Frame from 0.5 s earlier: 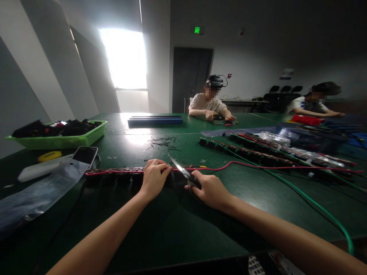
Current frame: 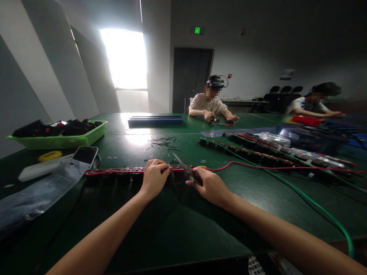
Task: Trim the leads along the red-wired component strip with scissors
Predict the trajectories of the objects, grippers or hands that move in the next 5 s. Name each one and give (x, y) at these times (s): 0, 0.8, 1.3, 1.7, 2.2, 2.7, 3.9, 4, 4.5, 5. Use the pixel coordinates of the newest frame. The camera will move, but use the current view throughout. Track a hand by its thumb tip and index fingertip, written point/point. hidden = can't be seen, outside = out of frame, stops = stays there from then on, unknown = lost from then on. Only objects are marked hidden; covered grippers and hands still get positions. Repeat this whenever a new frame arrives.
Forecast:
right hand: (189, 181)/(191, 175) (187, 191)/(192, 176) (188, 190)/(192, 179) (188, 190)/(192, 179) (189, 190)/(192, 180) (189, 189)/(192, 180) stops

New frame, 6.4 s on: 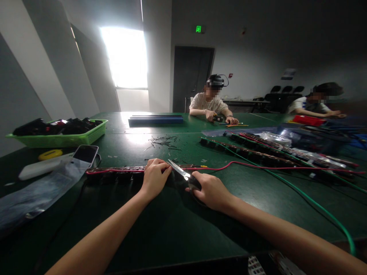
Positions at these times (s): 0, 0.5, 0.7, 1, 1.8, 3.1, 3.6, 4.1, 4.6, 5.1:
right hand: (189, 188)/(193, 181) (189, 181)/(192, 174) (190, 181)/(190, 172) (189, 184)/(191, 175) (187, 194)/(193, 175) (193, 187)/(190, 177) stops

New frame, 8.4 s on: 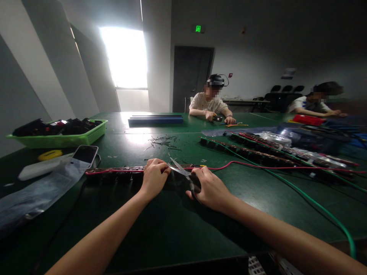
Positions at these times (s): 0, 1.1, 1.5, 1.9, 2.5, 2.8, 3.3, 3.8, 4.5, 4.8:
right hand: (189, 192)/(192, 173) (194, 186)/(191, 176) (194, 187)/(191, 176) stops

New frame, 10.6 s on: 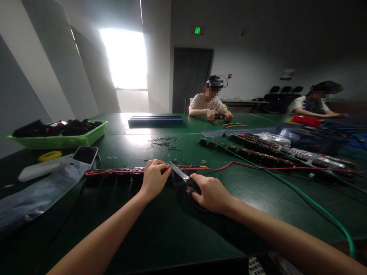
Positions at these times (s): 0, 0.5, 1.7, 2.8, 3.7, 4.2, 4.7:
black-handled metal scissors: (187, 179) (187, 178) (187, 179) (193, 170) (187, 179) stops
right hand: (193, 192)/(190, 182) (193, 191)/(191, 183) (193, 192)/(192, 184) (191, 179)/(193, 174) (188, 192)/(193, 182) stops

